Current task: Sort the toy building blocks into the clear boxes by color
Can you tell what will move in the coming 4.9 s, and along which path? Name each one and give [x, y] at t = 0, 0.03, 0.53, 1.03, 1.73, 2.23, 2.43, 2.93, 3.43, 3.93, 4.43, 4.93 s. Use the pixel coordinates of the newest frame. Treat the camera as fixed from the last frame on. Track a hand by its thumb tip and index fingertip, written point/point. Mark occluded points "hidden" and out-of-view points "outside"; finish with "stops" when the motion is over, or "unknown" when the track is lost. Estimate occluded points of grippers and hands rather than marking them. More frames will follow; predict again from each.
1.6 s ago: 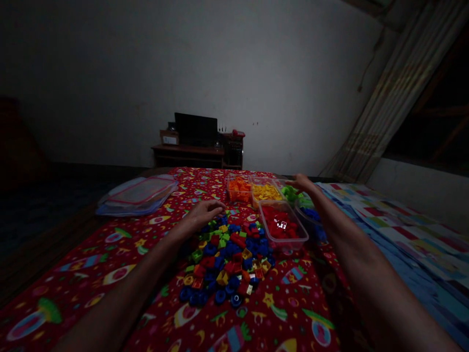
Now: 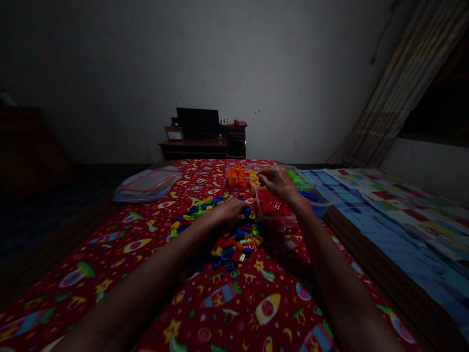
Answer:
bunch of green blocks: hidden hidden hidden hidden [237, 207] [237, 205] [232, 201] [242, 199] [239, 203] [243, 195] [239, 198] [266, 177]
left hand: [242, 217]/[248, 211] [241, 217]/[247, 210] [221, 206]/[228, 197] [218, 208]/[222, 206] [219, 209]/[223, 206] [227, 207]/[226, 201] [228, 207]/[229, 195] [221, 200]/[222, 199] [216, 199]/[217, 200] [214, 198]/[216, 200] [231, 210]/[232, 208] [218, 197]/[219, 197]
right hand: [261, 177]/[257, 183] [260, 178]/[257, 184] [237, 216]/[232, 213] [246, 214]/[239, 215] [237, 217]/[235, 215] [241, 212]/[238, 215] [231, 210]/[223, 199] [241, 204]/[240, 207] [238, 210]/[236, 210] [237, 202]/[238, 198] [233, 206]/[234, 204] [262, 183]/[261, 183]

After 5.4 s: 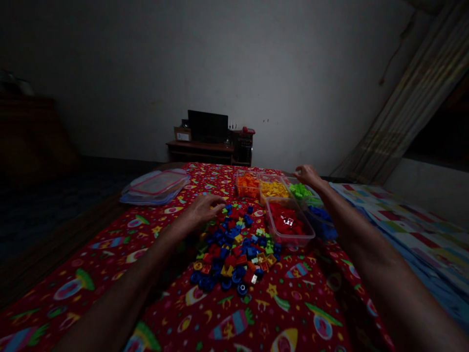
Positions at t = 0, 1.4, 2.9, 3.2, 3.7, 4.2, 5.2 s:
left hand: [224, 206]/[227, 206] [204, 229]/[210, 224] [229, 233]/[227, 232] [232, 226]/[228, 216] [231, 215]/[227, 209] [234, 220]/[234, 210] [213, 228]/[215, 222]
right hand: [293, 175]/[295, 174] [237, 229]/[228, 228] [237, 231]/[229, 224] [228, 237]/[222, 229] [226, 235]/[221, 226] [229, 235]/[229, 232] [306, 188]/[303, 187]

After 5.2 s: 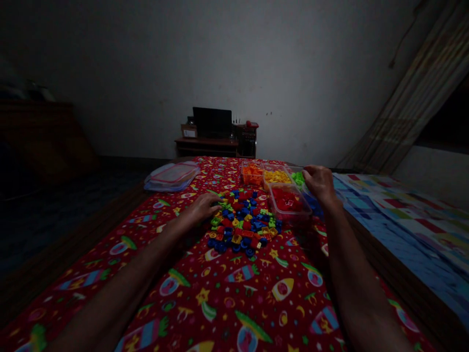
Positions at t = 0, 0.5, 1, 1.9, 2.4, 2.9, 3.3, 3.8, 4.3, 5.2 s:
bunch of green blocks: hidden hidden hidden [230, 200] [239, 194] [236, 197] [231, 195] [234, 197] [278, 168] hidden
left hand: [222, 208]/[224, 204] [221, 211]/[227, 208] [217, 208]/[222, 202] [225, 198]/[222, 190] [218, 207]/[216, 206] [220, 204]/[215, 209] [227, 195]/[223, 196] [218, 204]/[214, 204] [215, 207]/[215, 198] [209, 190]/[208, 186]
right hand: [303, 172]/[301, 171] [230, 208]/[224, 208] [241, 208]/[236, 209] [234, 198]/[230, 196] [236, 197]/[234, 193] [234, 199]/[231, 196] [224, 200]/[225, 193] [227, 202]/[226, 197] [275, 171]/[274, 167] [281, 162]/[279, 162]

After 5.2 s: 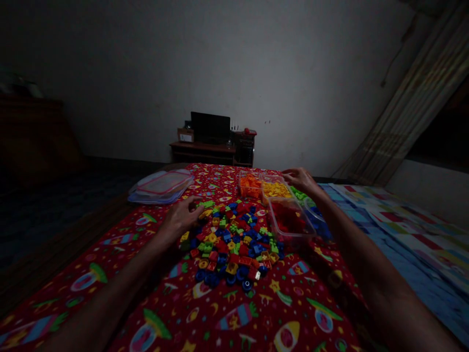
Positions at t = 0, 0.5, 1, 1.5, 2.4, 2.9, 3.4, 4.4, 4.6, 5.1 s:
bunch of green blocks: hidden [232, 215] [249, 211] [239, 209] [274, 190] hidden hidden hidden hidden hidden
left hand: [204, 206]/[202, 200] [224, 210]/[226, 203] [186, 241]/[183, 241] [216, 217]/[211, 223] [216, 208]/[210, 212] [208, 205]/[205, 211] [196, 214]/[198, 207] [220, 222]/[224, 219] [221, 232]/[229, 230] [223, 224]/[229, 219]
right hand: [283, 176]/[280, 175] [227, 223]/[223, 222] [246, 216]/[243, 211] [236, 215]/[236, 206] [268, 197]/[267, 186] [305, 183]/[310, 184] [259, 187]/[257, 187] [253, 217]/[243, 213] [258, 214]/[251, 212] [256, 232]/[250, 225]

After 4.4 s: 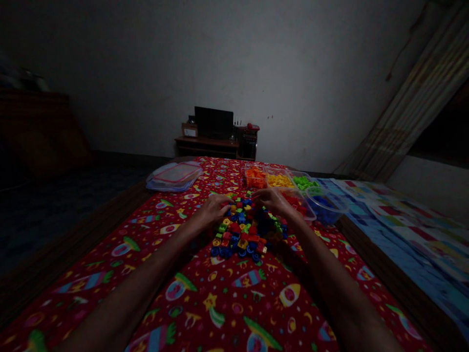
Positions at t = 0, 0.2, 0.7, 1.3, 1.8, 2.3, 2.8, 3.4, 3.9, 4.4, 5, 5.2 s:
bunch of blue blocks: hidden hidden hidden hidden hidden hidden [241, 206] [243, 207] [306, 179] hidden hidden hidden
left hand: [230, 206]/[233, 204] [231, 215]/[238, 214] [234, 207]/[238, 204] [240, 219]/[239, 218] [232, 222]/[236, 218] [233, 218]/[236, 208] [240, 205]/[240, 205] [242, 202]/[237, 200] [240, 199]/[239, 200] [241, 214]/[246, 211] [240, 221]/[243, 220] [238, 216]/[239, 215]
right hand: [259, 202]/[250, 199] [264, 199]/[257, 198] [262, 215]/[256, 210] [264, 196]/[266, 205] [260, 205]/[252, 206] [239, 223]/[240, 222] [242, 204]/[243, 208] [239, 212]/[237, 202] [299, 179]/[298, 175] [318, 182]/[317, 180] [262, 210]/[252, 205] [263, 207]/[254, 201]

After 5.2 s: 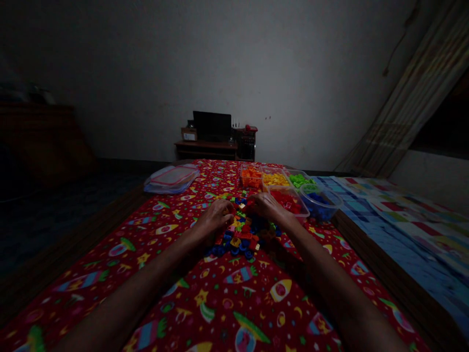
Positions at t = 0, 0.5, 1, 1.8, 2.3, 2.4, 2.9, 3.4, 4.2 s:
bunch of red blocks: [250, 205] [242, 212] [248, 201] [286, 189] hidden hidden hidden hidden hidden
bunch of red blocks: hidden hidden hidden hidden hidden hidden [236, 222] [236, 214] [217, 218]
left hand: [232, 215]/[233, 214] [231, 215]/[232, 213] [233, 208]/[231, 197] [218, 230]/[232, 221] [222, 233]/[233, 226] [223, 231]/[232, 225] [223, 219]/[229, 206] [222, 217]/[228, 204] [219, 210]/[223, 195]
right hand: [257, 205]/[248, 200] [246, 215]/[243, 218] [242, 205]/[241, 205] [286, 190]/[283, 187] [244, 228]/[241, 226] [241, 232]/[238, 227] [239, 236]/[235, 232] [241, 225]/[236, 220] [221, 234]/[220, 231]

